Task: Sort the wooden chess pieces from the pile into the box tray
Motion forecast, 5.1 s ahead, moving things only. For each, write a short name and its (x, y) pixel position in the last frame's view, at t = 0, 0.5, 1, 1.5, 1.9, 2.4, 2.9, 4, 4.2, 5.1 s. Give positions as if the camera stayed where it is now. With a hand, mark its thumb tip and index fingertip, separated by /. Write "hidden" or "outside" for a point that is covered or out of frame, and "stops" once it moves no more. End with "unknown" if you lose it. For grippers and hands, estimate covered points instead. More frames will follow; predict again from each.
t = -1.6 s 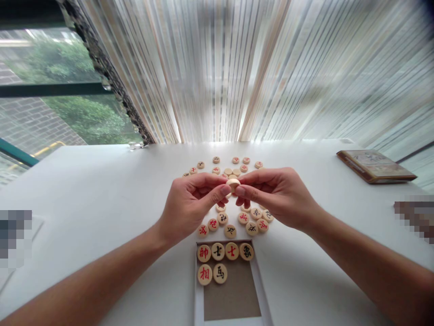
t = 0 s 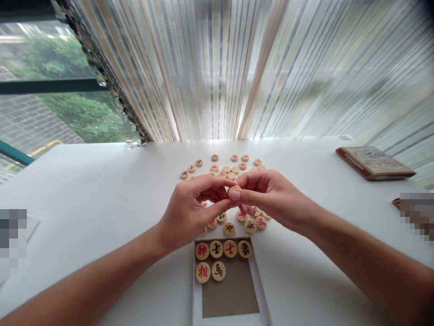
round wooden chess piece with black horse character: (235, 193) (233, 192) (231, 191) (231, 224) (228, 233) (229, 255) (224, 273) (219, 272) stops
left hand: (240, 204)/(242, 188) (243, 206)/(242, 187) (237, 202)/(231, 191) (223, 231)/(234, 235) (215, 240)/(225, 243) (196, 210)/(206, 207) (200, 214)/(210, 214) (200, 213)/(212, 214) (200, 213)/(210, 213) (192, 199)/(199, 199)
right hand: (227, 201)/(234, 202) (229, 202)/(233, 205) (231, 200)/(223, 194) (229, 257)/(223, 232) (225, 250)/(225, 244) (230, 269)/(228, 263) (225, 281)/(218, 276) (221, 282)/(218, 276) (224, 283)/(220, 277) (264, 191)/(266, 200)

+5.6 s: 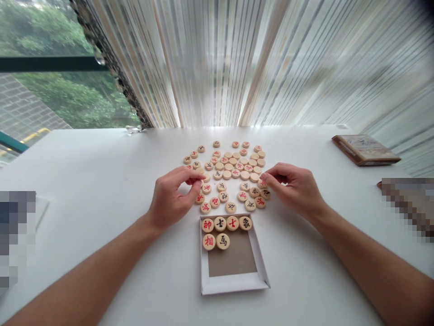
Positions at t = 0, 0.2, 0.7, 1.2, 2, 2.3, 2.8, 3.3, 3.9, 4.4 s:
left hand: (199, 182)/(204, 182) (197, 181)/(203, 179) (198, 181)/(204, 179) (199, 181)/(204, 180) (196, 180)/(202, 178) (187, 170)/(192, 169) (180, 168)/(187, 167) (180, 166)/(186, 166) (182, 166)/(187, 165) (193, 172)/(198, 170)
right hand: (262, 175)/(263, 183) (263, 175)/(264, 183) (268, 169)/(268, 178) (265, 171)/(266, 179) (261, 174)/(262, 183) (251, 175)/(249, 179) (213, 159)/(213, 160) (211, 164)/(212, 165) (213, 163)/(209, 163) (212, 158)/(214, 155)

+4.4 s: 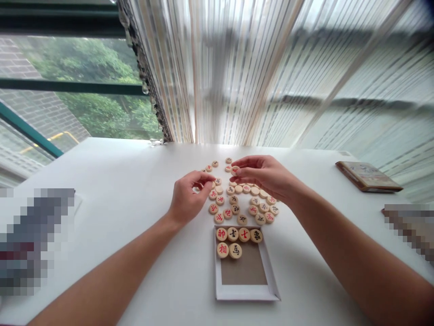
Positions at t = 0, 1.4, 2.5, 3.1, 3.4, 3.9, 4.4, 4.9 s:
round wooden chess piece with red horse character: (235, 170) (249, 212) (254, 215) (254, 220) (255, 221) (255, 219) stops
left hand: (211, 182)/(215, 182) (250, 213)/(251, 213) (253, 226)/(255, 209) (254, 231)/(262, 216) (251, 229)/(261, 215) (249, 227)/(260, 213) (247, 227)/(258, 212) (249, 227)/(256, 210)
right hand: (230, 172)/(231, 169) (249, 226)/(250, 209) (250, 231)/(246, 208) (252, 225)/(250, 218) (252, 233)/(252, 219) (255, 234)/(250, 214) (254, 219)/(248, 208) (253, 232)/(251, 209)

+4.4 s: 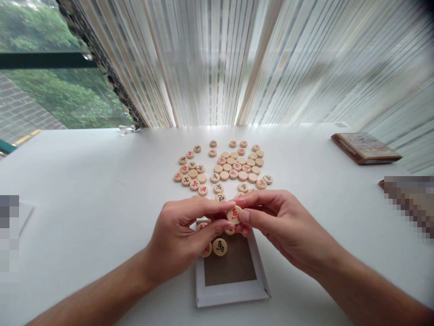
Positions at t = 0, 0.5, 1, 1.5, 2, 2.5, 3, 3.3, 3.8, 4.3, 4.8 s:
round wooden chess piece with red horse character: (235, 215) (234, 213) (236, 213) (231, 207) (231, 206) (230, 208) (230, 212) (231, 214) (235, 222) stops
left hand: (228, 223)/(239, 205) (230, 223)/(237, 203) (230, 224)/(239, 205) (227, 219)/(228, 200) (227, 216)/(227, 202) (229, 212)/(231, 206) (231, 227)/(234, 201) (233, 229)/(234, 204) (240, 234)/(245, 223) (239, 234)/(237, 214) (237, 236)/(238, 214)
right hand: (232, 216)/(226, 202) (231, 233)/(230, 203) (232, 238)/(233, 206) (230, 231)/(231, 201) (228, 230)/(228, 200) (227, 233)/(225, 201) (228, 229)/(224, 220) (225, 238)/(225, 228) (224, 236)/(238, 235) (230, 234)/(228, 225) (229, 242)/(234, 229)

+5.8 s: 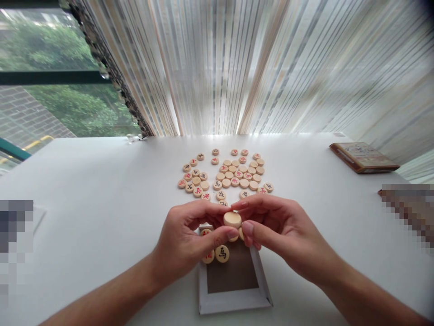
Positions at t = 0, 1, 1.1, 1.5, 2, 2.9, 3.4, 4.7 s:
round wooden chess piece with red horse character: (232, 220) (237, 225) (238, 227) (244, 263) (241, 260) (237, 254) stops
left hand: (237, 232)/(235, 215) (235, 223)/(236, 223) (226, 212)/(228, 215) (215, 202)/(219, 206) (215, 203)/(220, 206) (215, 203)/(219, 207) (207, 194)/(212, 198) (184, 179)/(180, 178)
right hand: (235, 231)/(231, 213) (239, 230)/(232, 225) (239, 232)/(234, 228) (244, 267)/(247, 276) (243, 262)/(245, 272) (236, 252)/(248, 268) (240, 256)/(243, 266) (247, 198)/(252, 210)

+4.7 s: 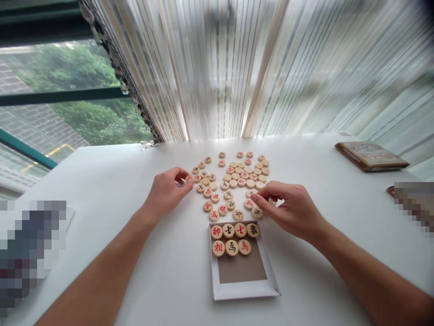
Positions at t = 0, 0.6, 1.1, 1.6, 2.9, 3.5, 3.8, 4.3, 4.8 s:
round wooden chess piece with red horse character: (191, 179) (238, 216) (241, 209) (242, 209) (243, 207) (242, 207) (243, 208) (245, 213) (247, 217)
left hand: (194, 179)/(190, 179) (241, 222)/(246, 213) (241, 212)/(245, 210) (243, 212)/(245, 208) (244, 210)/(248, 200) (251, 214)/(251, 199) (249, 217)/(250, 199) (250, 223)/(251, 204) (247, 224)/(249, 211)
right hand: (254, 195)/(259, 206) (241, 209)/(237, 199) (238, 221)/(240, 208) (240, 223)/(241, 207) (245, 211)/(243, 203) (246, 209)/(237, 196) (245, 215)/(238, 202) (242, 234)/(245, 212) (240, 236)/(243, 214)

